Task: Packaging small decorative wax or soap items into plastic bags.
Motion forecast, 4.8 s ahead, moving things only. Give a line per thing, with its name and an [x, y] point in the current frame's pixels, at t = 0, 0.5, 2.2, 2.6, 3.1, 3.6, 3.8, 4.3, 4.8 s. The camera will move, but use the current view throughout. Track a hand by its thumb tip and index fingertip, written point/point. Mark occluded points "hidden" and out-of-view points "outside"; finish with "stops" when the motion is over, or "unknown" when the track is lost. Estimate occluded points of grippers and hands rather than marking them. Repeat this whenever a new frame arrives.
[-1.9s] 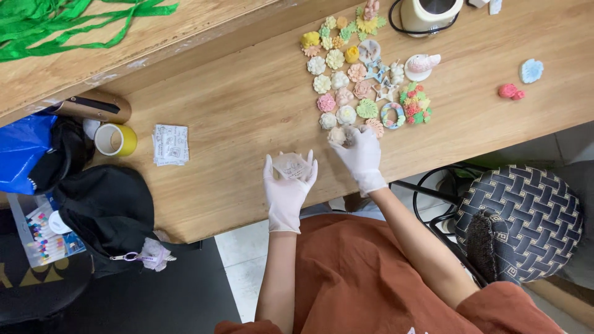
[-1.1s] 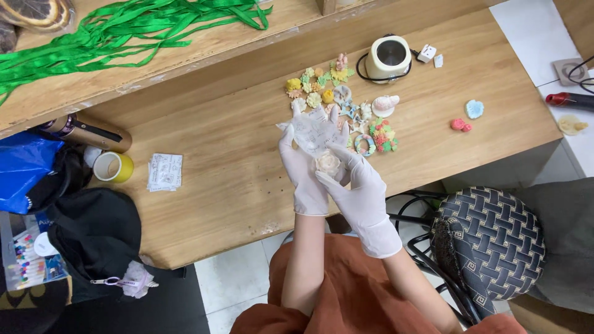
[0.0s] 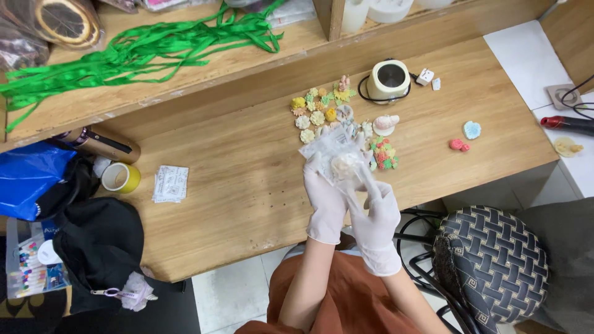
small printed plastic bag: [334, 156] [336, 160] [324, 227] [357, 215] [364, 207] [369, 214] [371, 210] [369, 219] [366, 214]
left hand: [316, 153]/[331, 126] [333, 164]/[352, 149] unknown
right hand: [348, 193]/[360, 170] [342, 204]/[353, 171] [353, 235]/[349, 222] [378, 206]/[374, 200] [385, 199]/[380, 197] [383, 204]/[383, 193] [388, 198]/[388, 193] [395, 201]/[388, 199] [379, 201]/[388, 188]

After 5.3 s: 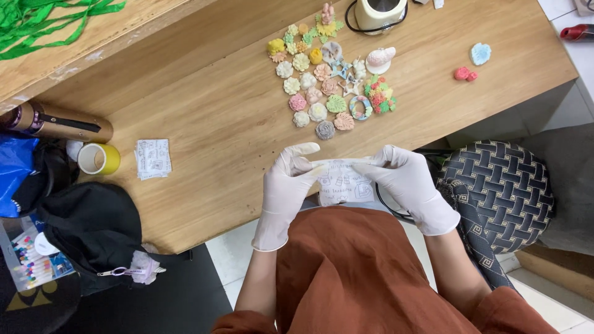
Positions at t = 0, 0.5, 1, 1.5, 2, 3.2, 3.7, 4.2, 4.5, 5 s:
cream wax flower: hidden [329, 152] [351, 169] [354, 173] [352, 179] [254, 114] [250, 102] stops
small printed plastic bag: [345, 181] [324, 155] [342, 174] [346, 176] [348, 183] [253, 116] [248, 103] stops
left hand: [325, 170]/[316, 149] [307, 156]/[320, 148] [325, 171]/[329, 163] [330, 171]/[339, 167] [333, 175]/[344, 172] [245, 112]/[252, 113] [241, 105]/[232, 104] [180, 164]/[152, 161] [177, 168]/[174, 167] [170, 167]/[170, 173]
right hand: [361, 167]/[370, 170] [332, 200]/[331, 177] [366, 152]/[359, 157] [363, 154]/[363, 155] [358, 161]/[368, 177] [367, 168]/[359, 170] [363, 171]/[356, 173] [350, 178]/[346, 180] [337, 180]/[334, 180] [330, 184]/[327, 186]

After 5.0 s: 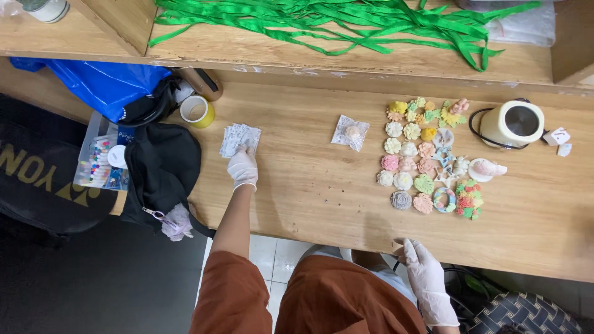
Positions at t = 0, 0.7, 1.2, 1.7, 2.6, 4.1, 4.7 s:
small printed plastic bag: [241, 139] [411, 229] [433, 240] [435, 239] [426, 239] [402, 261] [383, 261]
small printed plastic bag: hidden [399, 212] [420, 224] hidden hidden [232, 181] [228, 182]
left hand: [251, 145]/[247, 150] [379, 221]/[386, 220] [420, 242]/[421, 225] [430, 243]/[429, 226] [438, 251]/[403, 212] [251, 189]/[227, 186] [228, 184]/[222, 179]
right hand: [406, 243]/[397, 242] [432, 232]/[430, 224] [466, 245]/[479, 230] [456, 254]/[470, 248] [463, 254]/[461, 252] [438, 259]/[438, 255] [415, 259]/[417, 260]

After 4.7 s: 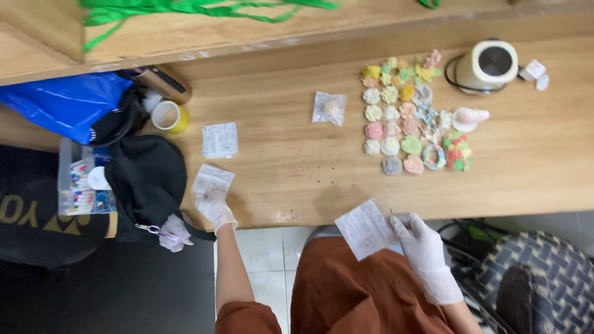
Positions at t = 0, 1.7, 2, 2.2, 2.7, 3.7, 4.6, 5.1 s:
small printed plastic bag: [366, 229] hidden [382, 224] [369, 213] [390, 185] [388, 191] [398, 178] [396, 172]
small printed plastic bag: [213, 182] [220, 136] stops
yellow tape roll: [170, 117] [185, 131] [194, 132] [191, 129] [198, 138] stops
left hand: [213, 184]/[207, 180] [199, 138]/[197, 136] [203, 139]/[203, 138] [218, 137]/[204, 127] [409, 200]/[375, 168] [380, 193]/[378, 185] [382, 175]/[374, 148] [376, 171]/[388, 168]

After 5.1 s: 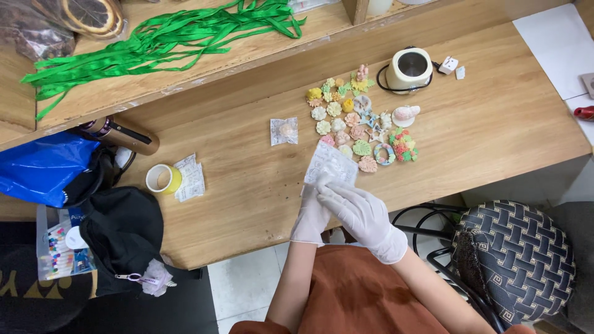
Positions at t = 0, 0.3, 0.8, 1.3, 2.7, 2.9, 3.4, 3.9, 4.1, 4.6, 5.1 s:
small printed plastic bag: [331, 168] [320, 171] [332, 180] [340, 176] [357, 211] [358, 214] [360, 221] [347, 199] [345, 206] [336, 208] [299, 204]
left hand: [324, 173]/[336, 168] [324, 167]/[310, 148] [330, 180]/[307, 155] [333, 183]/[316, 156] [350, 214]/[333, 192] [349, 215]/[335, 192] [359, 230]/[340, 196] [330, 190]/[340, 196] [329, 183]/[347, 191] [318, 192]/[328, 195] [283, 195]/[297, 193]
right hand: [336, 206]/[326, 190] [336, 200]/[338, 176] [348, 190]/[348, 178] [352, 185]/[353, 175] [367, 212]/[378, 214] [366, 216]/[380, 217] [365, 217]/[378, 217] [362, 205]/[370, 208] [355, 205]/[364, 209] [343, 206]/[357, 201] [324, 175]/[338, 157]

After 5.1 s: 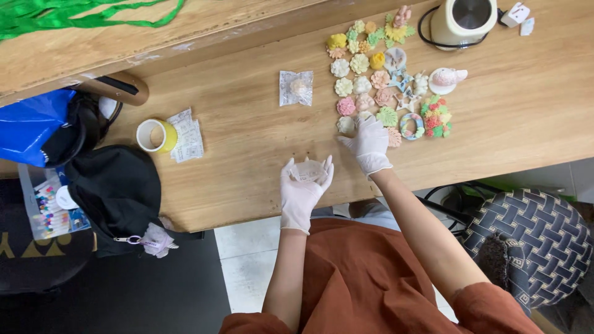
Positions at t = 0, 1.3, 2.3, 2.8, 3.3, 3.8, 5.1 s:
small printed plastic bag: [308, 172] [320, 150] [318, 161] [325, 157] [339, 158] [342, 146] [344, 151]
white wax flower: [345, 125] [332, 188] [324, 179] [340, 163] [341, 167] [347, 151] [345, 154]
left hand: [291, 160]/[307, 158] [298, 139]/[309, 111] [285, 146]/[318, 115] [307, 165]/[344, 122] [313, 149]/[327, 114] [337, 151]/[345, 137] [344, 153]/[348, 140]
right hand: [339, 138]/[358, 117] [330, 206]/[337, 173] [326, 191]/[338, 172] [338, 183]/[359, 162] [337, 223]/[347, 193] [330, 222]/[344, 177] [334, 223]/[337, 184]

